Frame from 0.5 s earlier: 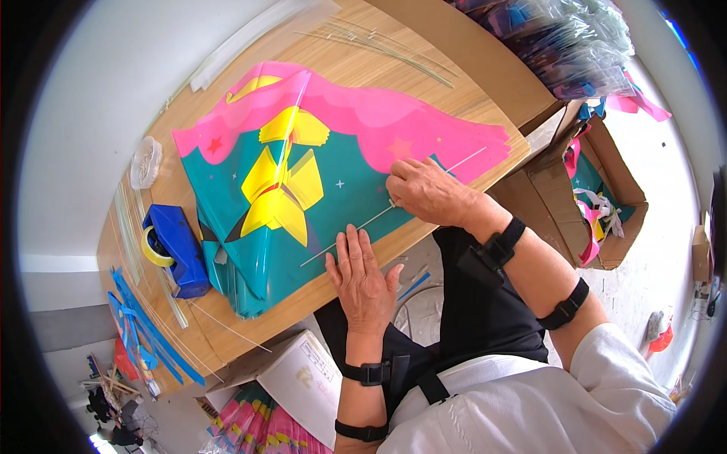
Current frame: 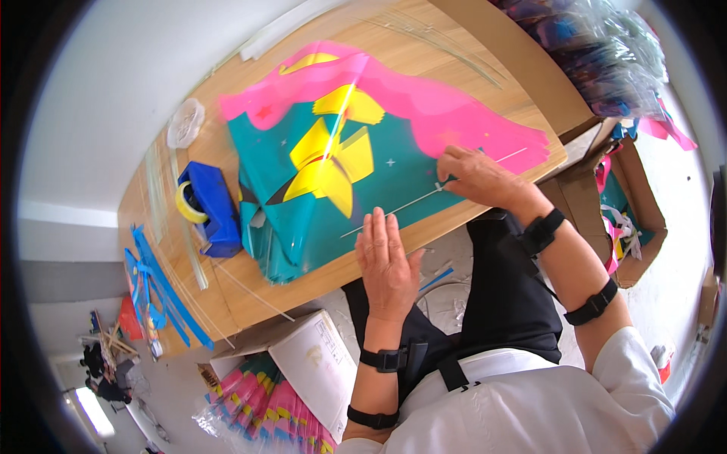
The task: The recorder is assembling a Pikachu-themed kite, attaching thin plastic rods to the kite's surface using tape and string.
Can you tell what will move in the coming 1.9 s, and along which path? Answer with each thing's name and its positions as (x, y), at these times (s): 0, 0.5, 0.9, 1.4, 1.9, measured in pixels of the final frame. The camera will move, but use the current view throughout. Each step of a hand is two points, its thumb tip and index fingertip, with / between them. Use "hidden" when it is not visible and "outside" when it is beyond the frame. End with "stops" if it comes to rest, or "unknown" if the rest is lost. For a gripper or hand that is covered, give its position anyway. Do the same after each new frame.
thin white plastic rod: (254, 294) (250, 297) (258, 318) (282, 318) (275, 318)
left hand: (420, 247)/(393, 217) (293, 305)/(300, 321) (349, 359)/(354, 366) (231, 289)/(226, 279) (215, 228)/(214, 234)
right hand: (449, 183)/(450, 175) (336, 297)/(345, 289) (292, 336)/(302, 340) (322, 342)/(326, 349) (316, 346)/(322, 353)

